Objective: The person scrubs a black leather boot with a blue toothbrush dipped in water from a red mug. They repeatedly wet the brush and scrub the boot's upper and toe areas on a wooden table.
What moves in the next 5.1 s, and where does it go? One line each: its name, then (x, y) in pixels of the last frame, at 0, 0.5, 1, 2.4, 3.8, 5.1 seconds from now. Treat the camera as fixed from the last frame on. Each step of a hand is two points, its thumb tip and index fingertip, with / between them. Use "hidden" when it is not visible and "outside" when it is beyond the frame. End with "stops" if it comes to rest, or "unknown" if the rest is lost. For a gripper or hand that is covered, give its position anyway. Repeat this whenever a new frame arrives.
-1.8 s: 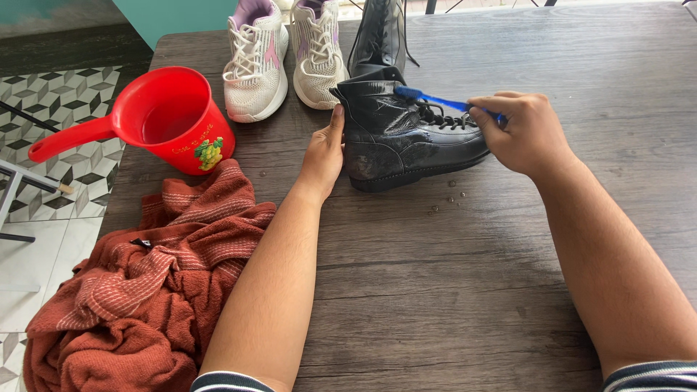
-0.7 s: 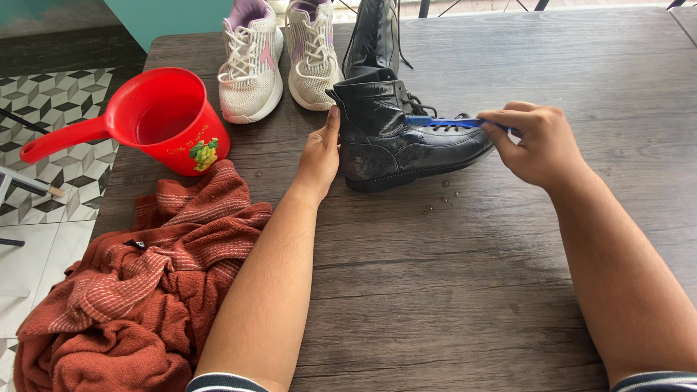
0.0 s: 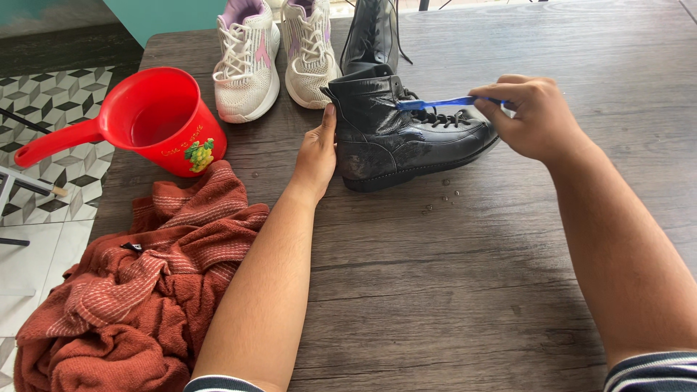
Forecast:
black leather boot: (401, 137) (400, 137) (403, 138) (406, 135) (395, 126) (383, 105)
blue toothbrush: (451, 102) (446, 92) (437, 150) (421, 181) (444, 145) (442, 149)
left hand: (330, 105)/(361, 120) (331, 106)/(361, 117) (332, 116)/(353, 134) (344, 115)/(339, 162) (334, 114)/(340, 161) (313, 117)/(335, 157)
right hand: (478, 102)/(470, 94) (468, 93)/(464, 90) (468, 164)/(454, 149) (449, 197)/(437, 184) (468, 165)/(458, 148) (467, 168)/(456, 153)

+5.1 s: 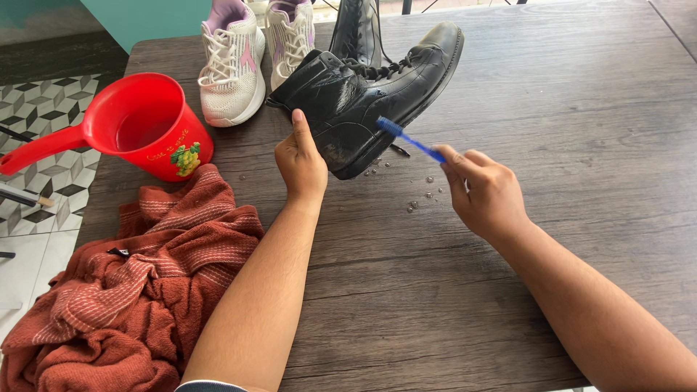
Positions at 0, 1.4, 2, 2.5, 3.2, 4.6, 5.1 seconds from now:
black leather boot: (365, 106) (357, 98) (360, 99) (364, 106) (334, 156) (336, 153) (358, 107)
blue toothbrush: (421, 147) (428, 147) (430, 145) (430, 143) (232, 102) (162, 94) (174, 100)
left hand: (296, 119)/(319, 158) (286, 126)/(316, 156) (290, 127)/(316, 160) (301, 121)/(318, 158) (310, 129)/(325, 148) (314, 129)/(326, 150) (331, 135)/(332, 158)
right hand: (446, 165)/(435, 150) (454, 162)/(442, 147) (452, 161)/(441, 146) (452, 160)/(441, 146) (270, 119)/(264, 102) (185, 95)/(190, 93) (199, 101)/(203, 98)

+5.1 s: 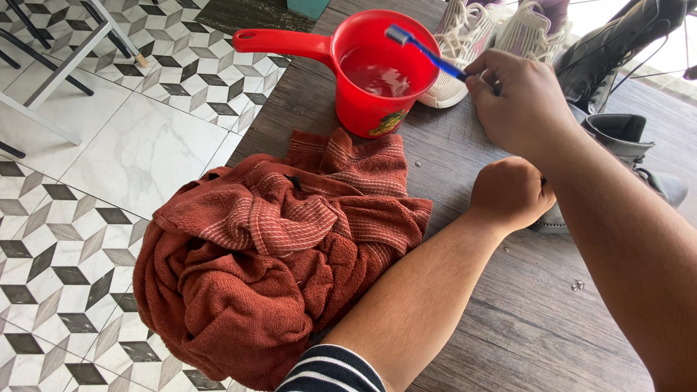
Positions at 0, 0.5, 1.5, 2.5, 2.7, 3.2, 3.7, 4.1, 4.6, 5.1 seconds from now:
black leather boot: (615, 169) (616, 168) (607, 175) (618, 165) (623, 161) (630, 166) (622, 162) (612, 159) (615, 162) (629, 166)
blue toothbrush: (441, 64) (441, 64) (659, 104) (678, 239) (696, 235) (677, 237) (667, 242) outside (684, 242) outside
left hand: (557, 178)/(529, 196) (549, 179)/(529, 195) (565, 142)/(533, 182) (532, 150)/(524, 188) (532, 152)/(527, 189) (544, 156)/(534, 196) (533, 157)/(533, 192) (522, 154)/(528, 187) (525, 155)/(532, 188) (542, 158)/(533, 199)
right hand: (472, 81)/(468, 77) (471, 82)/(468, 80) (690, 162)/(649, 156) (696, 281)/outside outside (691, 279)/outside (689, 283)/(693, 257) outside outside outside

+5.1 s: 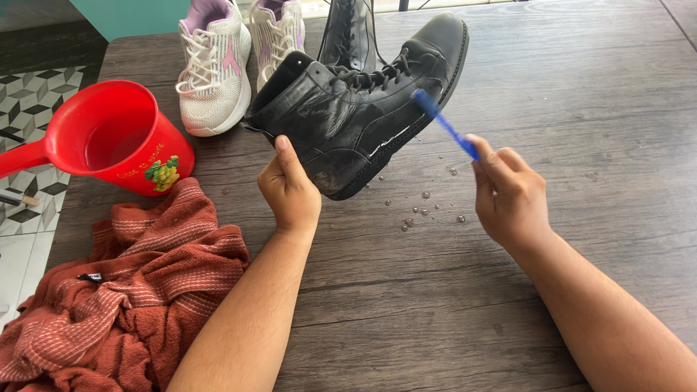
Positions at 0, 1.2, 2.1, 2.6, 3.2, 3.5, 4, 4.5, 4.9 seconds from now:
black leather boot: (358, 112) (368, 114) (366, 117) (357, 111) (361, 112) (359, 112) (368, 113) (371, 116) (374, 119)
blue toothbrush: (453, 132) (434, 143) (401, 168) (443, 136) (459, 134) (461, 136) (454, 137) (465, 127) (433, 148)
left hand: (278, 145)/(308, 179) (295, 154)/(313, 171) (297, 148)/(313, 173) (283, 147)/(308, 175) (274, 151)/(307, 169) (272, 152)/(307, 170) (295, 154)/(312, 174) (303, 158)/(315, 177) (308, 159)/(316, 176)
right hand: (480, 162)/(468, 138) (459, 175)/(449, 155) (432, 197)/(419, 175) (469, 168)/(460, 147) (490, 161)/(479, 142) (494, 161)/(483, 143) (483, 168)/(470, 150) (489, 161)/(482, 141) (458, 179)/(449, 160)

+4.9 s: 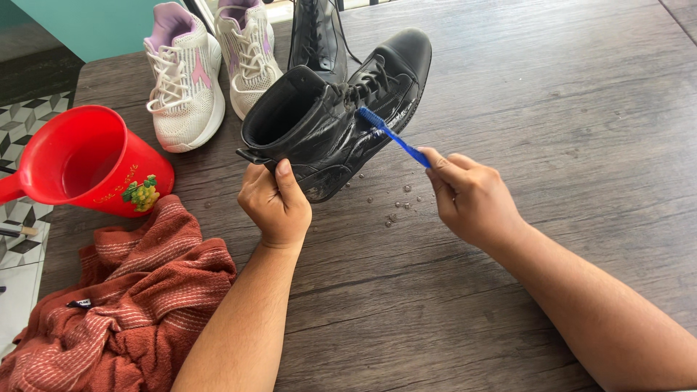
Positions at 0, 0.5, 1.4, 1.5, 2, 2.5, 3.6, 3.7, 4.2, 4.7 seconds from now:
black leather boot: (340, 120) (341, 122) (338, 124) (337, 124) (334, 123) (337, 125) (332, 124) (331, 124) (327, 121) (322, 120)
blue toothbrush: (402, 143) (396, 145) (440, 116) (437, 116) (430, 124) (445, 119) (445, 128) (452, 112) (391, 163) (392, 154)
left hand: (277, 167)/(290, 183) (280, 166)/(293, 184) (269, 162)/(288, 183) (269, 162)/(287, 183) (258, 159)/(278, 185) (250, 153)/(285, 184) (244, 144)/(252, 187) (243, 145)/(250, 188) (247, 155)/(286, 172) (255, 159)/(296, 179)
right hand: (429, 171)/(419, 154) (424, 174)/(412, 155) (471, 142)/(457, 125) (469, 141)/(456, 124) (463, 146)/(450, 131) (478, 140)/(465, 126) (481, 140)/(465, 129) (485, 130)/(473, 115) (425, 180)/(410, 168) (427, 172)/(410, 156)

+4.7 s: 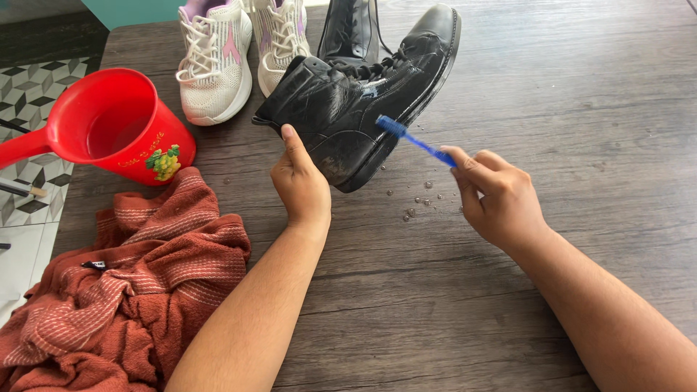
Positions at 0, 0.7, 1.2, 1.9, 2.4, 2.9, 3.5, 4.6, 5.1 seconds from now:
black leather boot: (357, 107) (363, 113) (381, 124) (377, 126) (366, 120) (365, 121) (372, 124) (366, 118) (375, 122)
blue toothbrush: (426, 147) (420, 157) (409, 159) (412, 161) (410, 161) (415, 156) (414, 159) (442, 133) (425, 154)
left hand: (286, 138)/(323, 163) (296, 135)/(323, 171) (321, 134)/(333, 175) (315, 127)/(326, 168) (298, 126)/(318, 163) (304, 127)/(327, 165) (320, 130)/(331, 169) (304, 126)/(330, 158) (311, 129)/(325, 165)
right hand: (459, 169)/(444, 151) (453, 176)/(439, 162) (440, 177)/(425, 163) (442, 177)/(429, 163) (439, 183)/(425, 168) (444, 179)/(430, 161) (446, 181)/(432, 165) (468, 159)/(456, 141) (456, 173)/(443, 161)

